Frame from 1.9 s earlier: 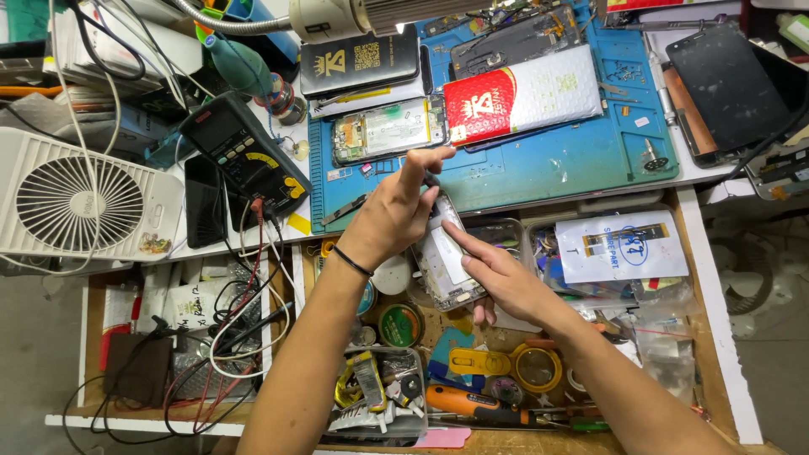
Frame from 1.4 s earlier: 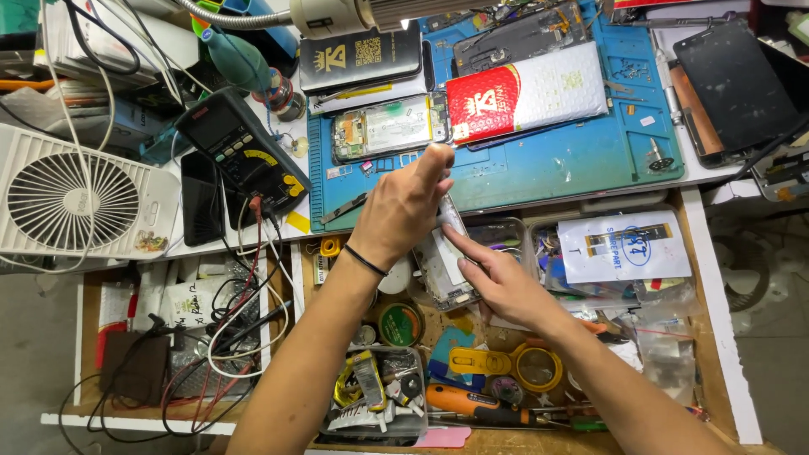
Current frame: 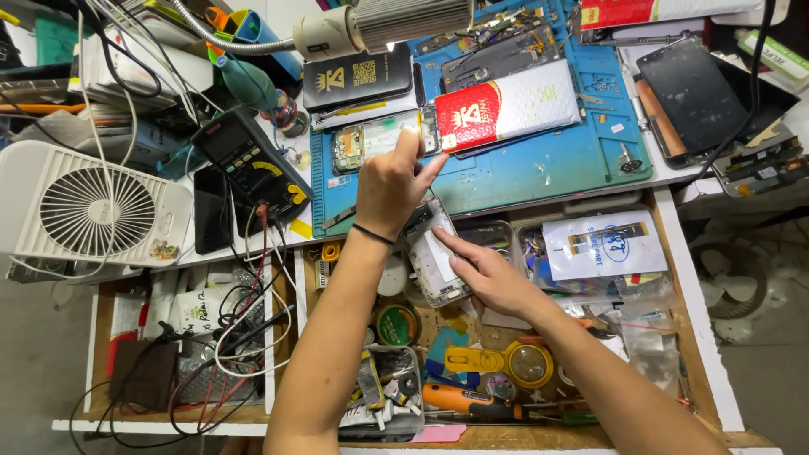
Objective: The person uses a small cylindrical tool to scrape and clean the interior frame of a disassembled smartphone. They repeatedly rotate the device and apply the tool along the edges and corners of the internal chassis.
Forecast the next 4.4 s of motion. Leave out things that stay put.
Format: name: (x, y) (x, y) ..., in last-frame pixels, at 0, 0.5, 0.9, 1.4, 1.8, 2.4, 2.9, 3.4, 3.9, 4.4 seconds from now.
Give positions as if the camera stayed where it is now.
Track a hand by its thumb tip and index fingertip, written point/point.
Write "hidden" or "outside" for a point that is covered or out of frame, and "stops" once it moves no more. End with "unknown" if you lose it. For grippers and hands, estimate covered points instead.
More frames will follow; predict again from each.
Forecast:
small black precision screwdriver: hidden (426, 173) hidden hidden hidden (411, 173) (408, 172) (409, 180) (429, 188) hidden
left hand: (444, 158)/(417, 160) (430, 183)/(430, 169) (447, 169)/(426, 153) (455, 165)/(419, 164) (447, 159)/(418, 156) (432, 171)/(412, 160) (423, 175)/(412, 160) (433, 174)/(406, 173) (422, 189)/(437, 179) (417, 191)/(434, 183)

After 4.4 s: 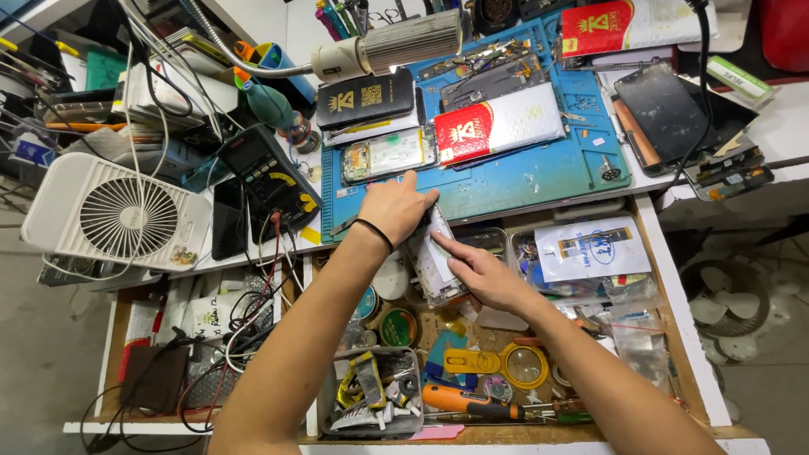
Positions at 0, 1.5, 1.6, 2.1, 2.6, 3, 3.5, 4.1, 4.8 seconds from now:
silver smartphone chassis: (436, 258) (436, 263) (443, 259) (487, 230) (464, 271) (463, 268) (458, 267) (453, 259) (454, 259)
small black precision screwdriver: hidden (368, 241) (373, 243) (409, 257) (419, 256) (415, 255) (410, 255) (344, 245) (400, 206)
left hand: (418, 202)/(434, 196) (385, 232)/(392, 237) (399, 239)/(390, 258) (450, 261)/(419, 278) (443, 252)/(439, 277) (438, 250)/(436, 275) (434, 247)/(432, 271) (350, 239)/(331, 243) (412, 205)/(397, 194)
right hand: (462, 262)/(439, 240) (454, 253)/(448, 200) (463, 248)/(456, 200) (499, 236)/(476, 230) (451, 236)/(468, 275) (481, 219)/(475, 202) (453, 243)/(442, 257) (455, 249)/(448, 250) (453, 245)/(448, 244)

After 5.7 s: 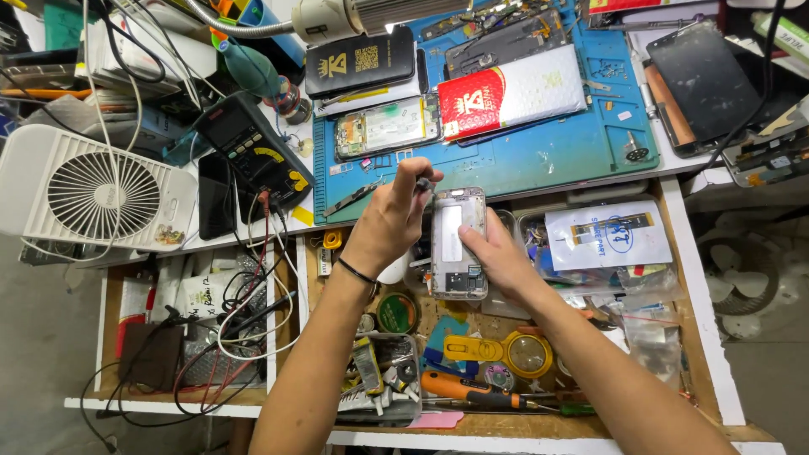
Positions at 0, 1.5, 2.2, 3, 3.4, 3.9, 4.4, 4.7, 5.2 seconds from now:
silver smartphone chassis: (459, 244) (461, 241) (459, 244) (451, 265) (449, 265) (441, 268) (441, 269) (452, 253) (456, 252)
small black precision screwdriver: (422, 185) (425, 175) (396, 193) (386, 227) (385, 228) (383, 236) (382, 235) (383, 213) (413, 210)
left hand: (428, 192)/(431, 176) (439, 177)/(432, 164) (404, 200)/(389, 193) (406, 226)/(412, 223) (404, 226)/(410, 226) (396, 228)/(404, 248) (396, 229)/(403, 248) (378, 222)/(387, 214) (401, 226)/(399, 230)
right hand: (456, 231)/(456, 226) (456, 228)/(451, 219) (457, 232)/(452, 217) (459, 259)/(445, 233) (456, 257)/(440, 234) (449, 262)/(432, 241) (447, 262)/(430, 239) (455, 244)/(443, 219) (461, 241)/(452, 224)

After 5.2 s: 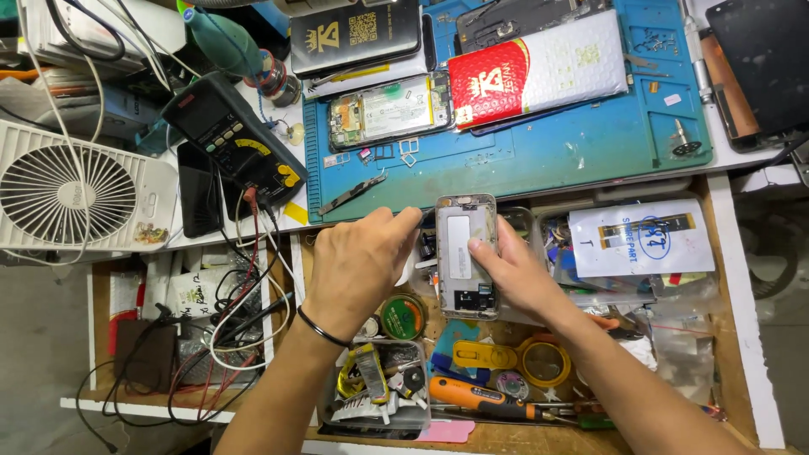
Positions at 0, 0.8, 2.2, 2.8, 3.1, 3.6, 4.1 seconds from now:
left hand: (408, 234)/(405, 239) (411, 202)/(420, 206) (421, 200)/(445, 203) (416, 195)/(437, 200) (415, 191)/(433, 198) (421, 199)/(444, 200) (417, 194)/(444, 197)

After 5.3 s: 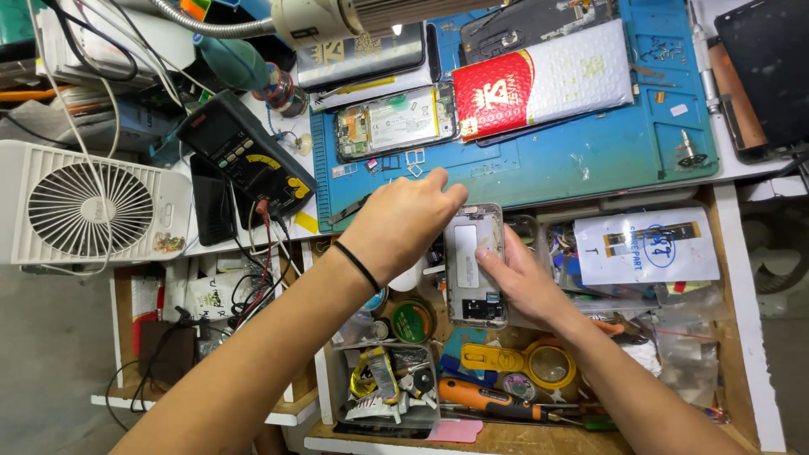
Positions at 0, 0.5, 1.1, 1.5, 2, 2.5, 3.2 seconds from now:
left hand: (419, 207)/(443, 204) (430, 214)/(449, 219) (421, 207)/(439, 217) (421, 209)/(426, 213) (436, 209)/(423, 208) (415, 204)/(431, 208) (412, 202)/(433, 208)

